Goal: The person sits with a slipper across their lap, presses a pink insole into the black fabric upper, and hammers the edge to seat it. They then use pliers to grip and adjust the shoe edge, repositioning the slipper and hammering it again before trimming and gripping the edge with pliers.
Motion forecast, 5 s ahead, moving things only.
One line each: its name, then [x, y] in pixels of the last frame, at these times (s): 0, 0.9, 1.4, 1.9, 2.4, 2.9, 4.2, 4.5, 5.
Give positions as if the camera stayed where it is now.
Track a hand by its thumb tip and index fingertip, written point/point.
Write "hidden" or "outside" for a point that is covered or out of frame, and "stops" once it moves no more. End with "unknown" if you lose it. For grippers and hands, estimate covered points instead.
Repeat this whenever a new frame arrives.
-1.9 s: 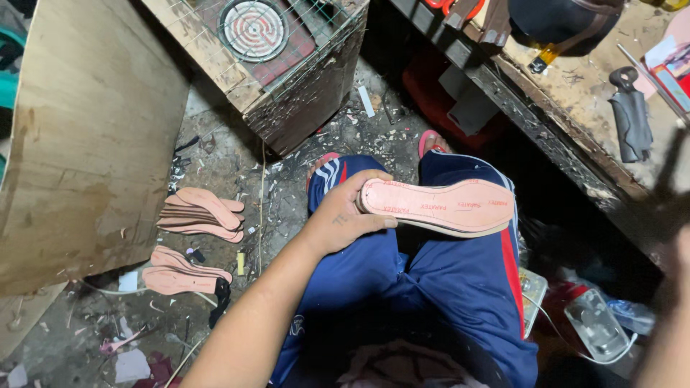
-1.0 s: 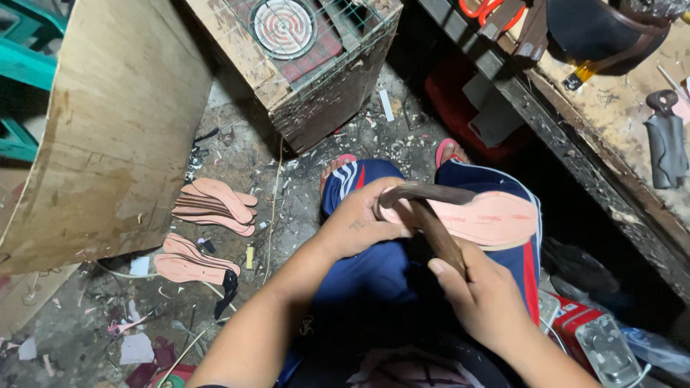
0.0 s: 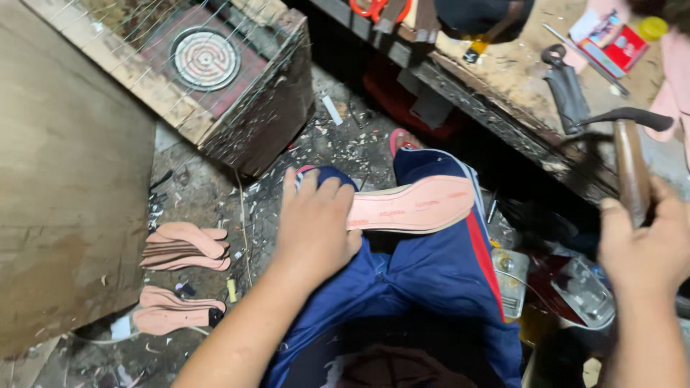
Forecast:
wooden shoe last with pink insole: [394, 208] [471, 286] [443, 300] [444, 258] [438, 216] [431, 236] [426, 171] [427, 165] [425, 163]
wooden-handled hammer: [631, 162] [641, 184] stops
left hand: [359, 236]/[351, 194] [447, 282]/[486, 255] [389, 254]/[465, 255] [413, 212]/[471, 237] [420, 177]/[467, 183] [442, 208]/[464, 221] [461, 206]/[475, 176] [462, 198]/[476, 168] [461, 197]/[475, 166]
right hand: [605, 204]/[646, 186] [543, 238]/[550, 199] [497, 263]/[491, 211] [486, 175]/[485, 159] [434, 153]/[423, 166] [476, 160]/[464, 154] [526, 125]/[523, 116] [528, 47]/[534, 28] [520, 46]/[529, 37]

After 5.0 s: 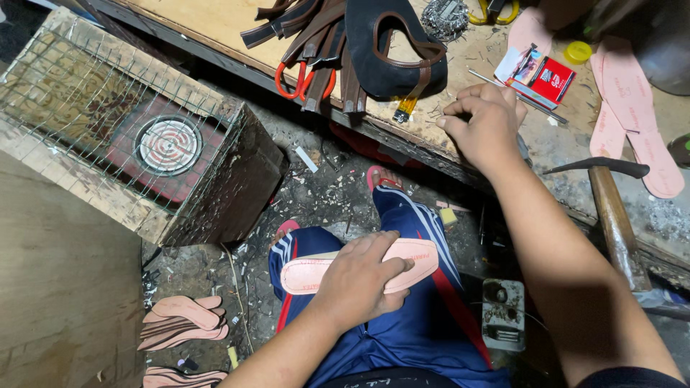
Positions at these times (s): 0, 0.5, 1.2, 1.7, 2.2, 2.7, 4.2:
wooden shoe last with pink insole: [359, 266] [357, 269] [360, 278] stops
wooden-handled hammer: [611, 211] [611, 211] [611, 211] [611, 211] [611, 211] [613, 222] [509, 326]
left hand: [401, 298]/[409, 263] [403, 295]/[407, 267] [411, 305]/[405, 272] [412, 305]/[407, 274] [413, 287]/[410, 284] [412, 288]/[408, 286] [411, 310]/[404, 265]
right hand: [442, 123]/[448, 114] [442, 124]/[444, 116] [428, 277]/[428, 272] [424, 282]/[423, 278] [474, 278]/[477, 256] [568, 288]/[589, 272] [468, 345]/[476, 332]

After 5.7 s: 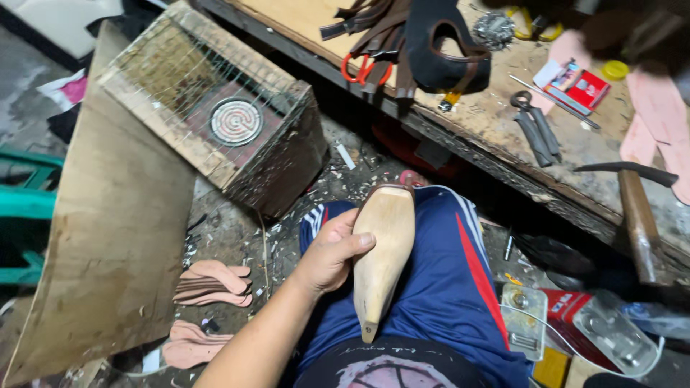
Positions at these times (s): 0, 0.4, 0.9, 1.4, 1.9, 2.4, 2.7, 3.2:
wooden shoe last with pink insole: [383, 257] [367, 269] [394, 277] [396, 248] [387, 244] [400, 242] stops
black fabric shoe upper with brown trim: [444, 45] [444, 45] [444, 45] [444, 45] [419, 35] [372, 41] [296, 104] [371, 178]
left hand: [373, 239]/[389, 212] [334, 278]/[352, 250] [362, 292]/[376, 260] [342, 266]/[341, 234] [316, 244]/[317, 229] [329, 225]/[314, 189] [314, 195]/[318, 173] [312, 237]/[319, 220]
right hand: [508, 318]/[524, 274] outside [402, 307]/[425, 235] [455, 223]/[450, 217] [449, 81]/[451, 46] [385, 139]/[388, 115] [351, 220]/[351, 190] [440, 173]/[426, 165]

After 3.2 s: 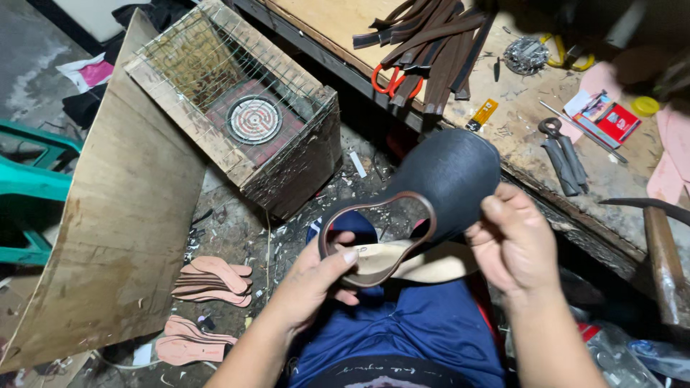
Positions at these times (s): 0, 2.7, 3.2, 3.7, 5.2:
black fabric shoe upper with brown trim: [426, 199] [242, 118] [235, 111] [252, 112] [404, 265]
left hand: [350, 253]/[353, 234] [215, 128]/[230, 135] [224, 125]/[233, 126] [223, 116]/[230, 122] [315, 250]/[318, 256]

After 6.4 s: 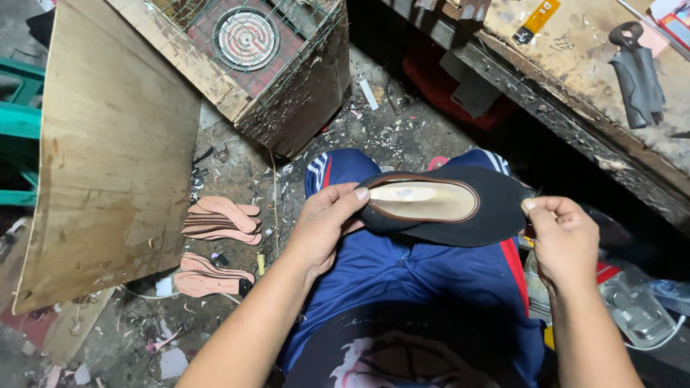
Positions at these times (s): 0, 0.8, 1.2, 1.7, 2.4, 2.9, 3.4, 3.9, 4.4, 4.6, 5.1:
wooden shoe last with pink insole: [431, 202] [433, 203] [434, 204] [433, 203] [461, 230] [434, 254] [425, 246] [351, 168] [350, 183] [353, 182] [345, 177]
black fabric shoe upper with brown trim: [453, 206] [450, 205] [451, 205] [449, 204] [488, 205] [445, 225] [428, 214] [353, 172] [355, 189] [357, 189] [351, 185]
left hand: [360, 192]/[367, 188] [356, 192]/[368, 188] [356, 198]/[359, 186] [358, 199]/[361, 189] [391, 255]/[408, 228] [464, 175]/[457, 158] [424, 150]/[428, 149] [291, 128]/[309, 125] [308, 141]/[326, 140] [310, 138]/[328, 139] [301, 139]/[321, 138]
right hand: [529, 203]/[528, 204] [529, 203]/[528, 203] [528, 202]/[528, 204] [526, 200]/[528, 204] [564, 154]/[564, 156] [454, 135]/[453, 121] [432, 130]/[433, 117] [430, 219]/[421, 215] [411, 243]/[414, 244] [409, 243]/[414, 242] [420, 219]/[423, 199]

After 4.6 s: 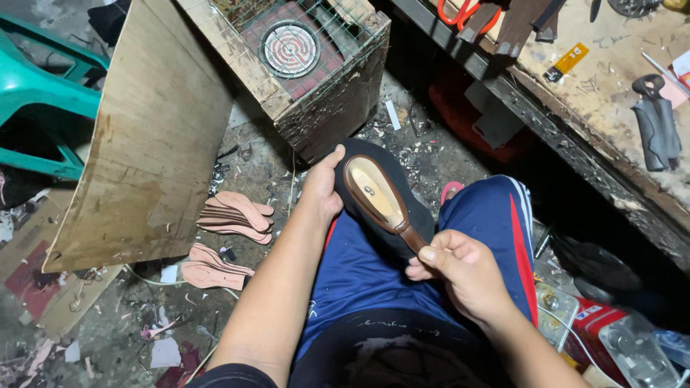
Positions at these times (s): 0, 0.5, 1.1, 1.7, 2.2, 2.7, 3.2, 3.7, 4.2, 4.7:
wooden shoe last with pink insole: [373, 192] [367, 186] [395, 169] [459, 222] [458, 245] [458, 237] [409, 173] [419, 173] [429, 219] [433, 240]
black fabric shoe upper with brown trim: [381, 196] [376, 192] [393, 177] [473, 197] [465, 237] [470, 227] [413, 158] [424, 161] [454, 240] [460, 263]
gray-handled pliers: [657, 123] [657, 123] [657, 123] [657, 123] [657, 123] [657, 123] [653, 107] [639, 160] [527, 302] [533, 337]
left hand: [342, 145]/[357, 147] [333, 144]/[351, 146] [415, 174]/[399, 140] [456, 237]/[444, 174] [482, 221]/[476, 187] [479, 206]/[492, 192] [413, 162]/[420, 134] [426, 167]/[429, 128] [478, 261]/[502, 230] [476, 310]/[514, 274]
right hand: [427, 251]/[431, 251] [441, 229]/[445, 211] [435, 214]/[451, 158] [485, 223]/[517, 169] [503, 183]/[501, 184] [551, 159]/[544, 157] [641, 109]/[673, 99] [632, 171]/[609, 145] [525, 344]/[504, 317] [528, 369]/[515, 338]

